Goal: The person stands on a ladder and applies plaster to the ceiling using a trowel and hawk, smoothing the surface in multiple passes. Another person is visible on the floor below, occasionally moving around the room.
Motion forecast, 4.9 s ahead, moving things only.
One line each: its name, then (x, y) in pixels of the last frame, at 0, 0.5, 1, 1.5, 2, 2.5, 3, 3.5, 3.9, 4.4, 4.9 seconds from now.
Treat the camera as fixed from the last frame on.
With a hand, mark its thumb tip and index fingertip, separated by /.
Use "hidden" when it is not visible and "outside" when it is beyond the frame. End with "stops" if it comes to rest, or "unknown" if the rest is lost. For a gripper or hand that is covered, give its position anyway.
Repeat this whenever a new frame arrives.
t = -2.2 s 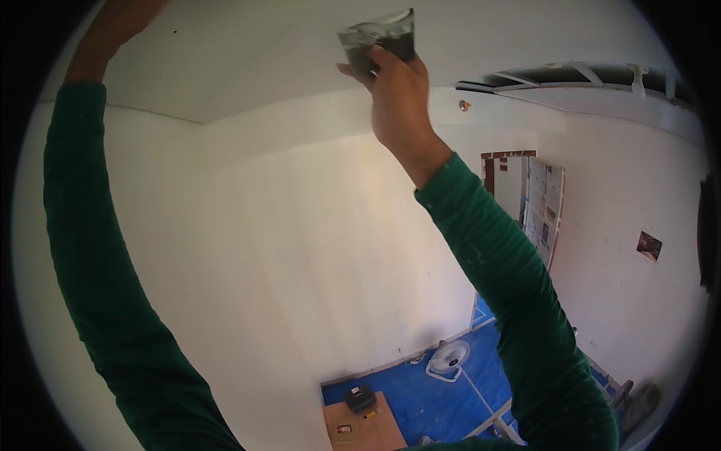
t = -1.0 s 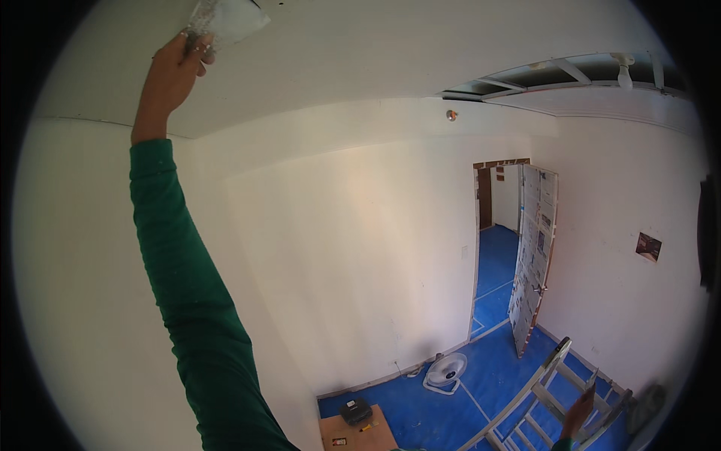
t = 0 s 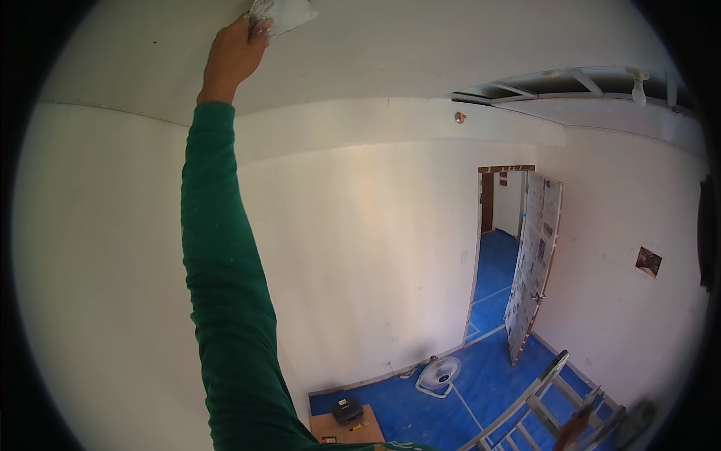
wide metal putty knife with handle: (276, 14) (314, 11) (292, 30) (333, 17) (335, 12) (330, 18) (335, 10) (339, 15) (330, 26) (335, 22) (291, 28)
left hand: (273, 22)/(262, 32) (296, 18)/(283, 25) (301, 40)/(305, 50) (334, 27)/(340, 32) (332, 14)/(339, 23) (333, 24)/(337, 33) (336, 21)/(341, 32) (336, 26)/(337, 36) (329, 32)/(330, 45) (333, 32)/(327, 47) (283, 36)/(272, 39)

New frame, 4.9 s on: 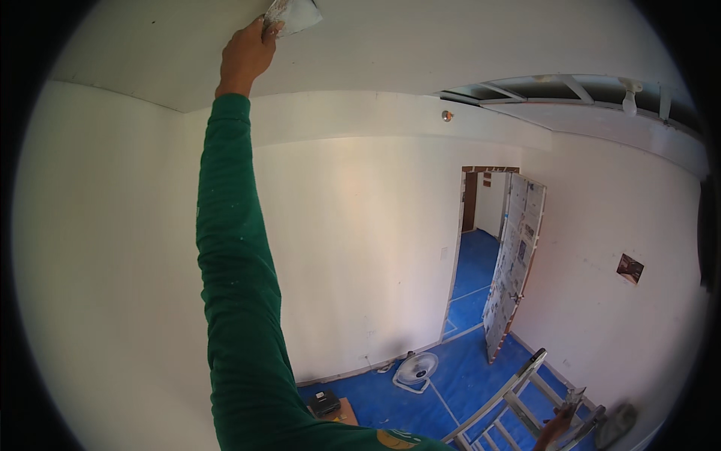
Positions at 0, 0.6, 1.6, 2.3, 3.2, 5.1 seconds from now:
wide metal putty knife with handle: (287, 16) (257, 7) (286, 11) (273, 11) (280, 16) (283, 12)
left hand: (279, 23)/(267, 26) (249, 3)/outside (265, 3)/outside (253, 8)/(249, 1) (258, 7)/(253, 1) (269, 13)/(261, 4)

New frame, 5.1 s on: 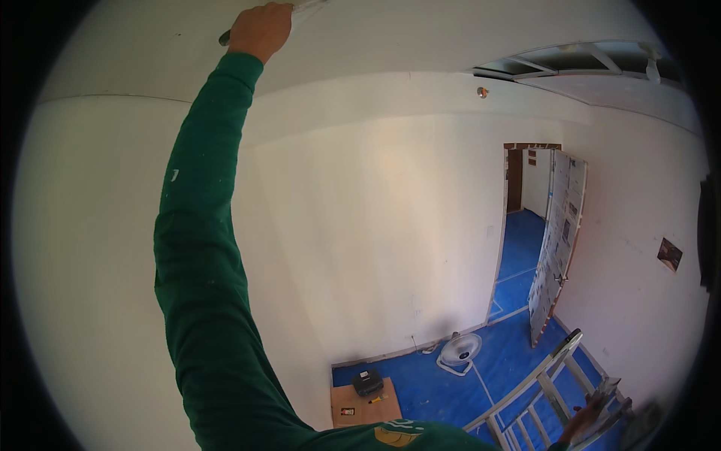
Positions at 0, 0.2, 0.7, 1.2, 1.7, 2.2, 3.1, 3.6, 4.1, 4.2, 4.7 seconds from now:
wide metal putty knife with handle: (300, 7) (290, 4) (265, 39) outside outside (319, 5) outside (352, 8) (348, 13) (338, 6) outside
left hand: (286, 10)/(277, 2) (288, 15)/(268, 13) (294, 3)/(286, 11) outside outside outside outside (329, 1)/outside (318, 6)/outside outside outside

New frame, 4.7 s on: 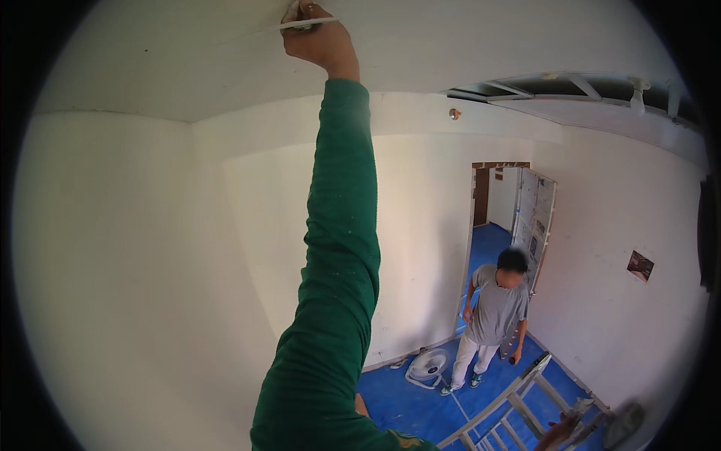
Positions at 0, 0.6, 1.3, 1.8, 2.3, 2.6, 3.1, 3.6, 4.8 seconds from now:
wide metal putty knife with handle: (304, 21) (304, 12) (288, 30) (203, 41) (162, 278) (136, 306) (160, 331) (169, 332) (191, 334)
rectangular steel scraper blade: (581, 408) (581, 408) (581, 407) (582, 406) (587, 401) (591, 397) (594, 401) (590, 368) (235, 299)
left hand: (306, 3)/(300, 3) outside/(316, 2) (295, 3)/(290, 7) (226, 45)/(215, 51) (181, 311)/(159, 287) (148, 331)/(146, 321) (154, 361)/(159, 348) (161, 356)/(165, 346) (181, 365)/(189, 357)
right hand: (573, 414)/(577, 411) (574, 413)/(578, 412) (576, 416)/(583, 411) (573, 413)/(577, 408) (585, 412)/(585, 404) (586, 398)/(589, 400) (588, 402)/(590, 405) (579, 402)/(583, 404) (259, 310)/(232, 293)

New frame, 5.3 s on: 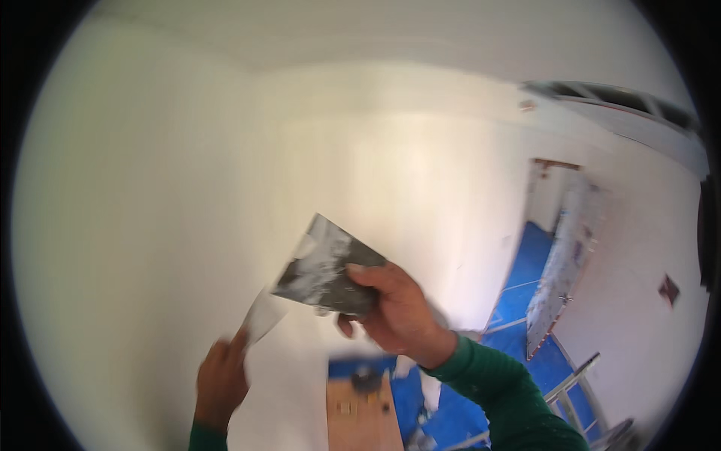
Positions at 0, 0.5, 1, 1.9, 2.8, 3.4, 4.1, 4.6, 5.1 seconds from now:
wide metal putty knife with handle: (259, 318) (168, 312) (167, 312) (168, 313) (171, 313) (171, 314) (169, 315) (189, 321) (288, 368)
rectangular steel scraper blade: (329, 268) outside outside outside outside outside outside (508, 3) (335, 360)
left hand: (238, 355)/(237, 328) (172, 346)/(164, 331) (171, 348)/(164, 338) (172, 351)/(162, 336) (172, 352)/(164, 341) (173, 354)/(166, 344) (170, 354)/(164, 344) (191, 358)/(196, 359) (266, 395)/(282, 381)
right hand: (358, 260)/(334, 258) outside outside outside outside outside outside (509, 17)/outside (359, 385)/(321, 388)

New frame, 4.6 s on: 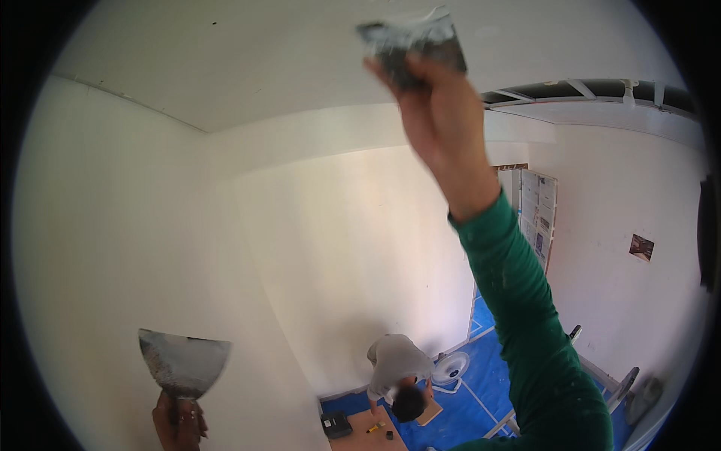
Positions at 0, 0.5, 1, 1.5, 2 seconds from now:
wide metal putty knife with handle: (184, 368) (280, 398) (242, 369) (192, 366) (154, 371)
rectangular steel scraper blade: (412, 50) (320, 379) (307, 332) (240, 244) (206, 49)
left hand: (191, 401)/(195, 402) (265, 425)/(278, 411) (248, 408)/(239, 395) (199, 399)/(187, 380) (173, 400)/(167, 401)
right hand: (413, 63)/(402, 38) (347, 400)/(313, 405) (322, 320)/(302, 325) (263, 236)/(244, 229) (205, 48)/(201, 41)

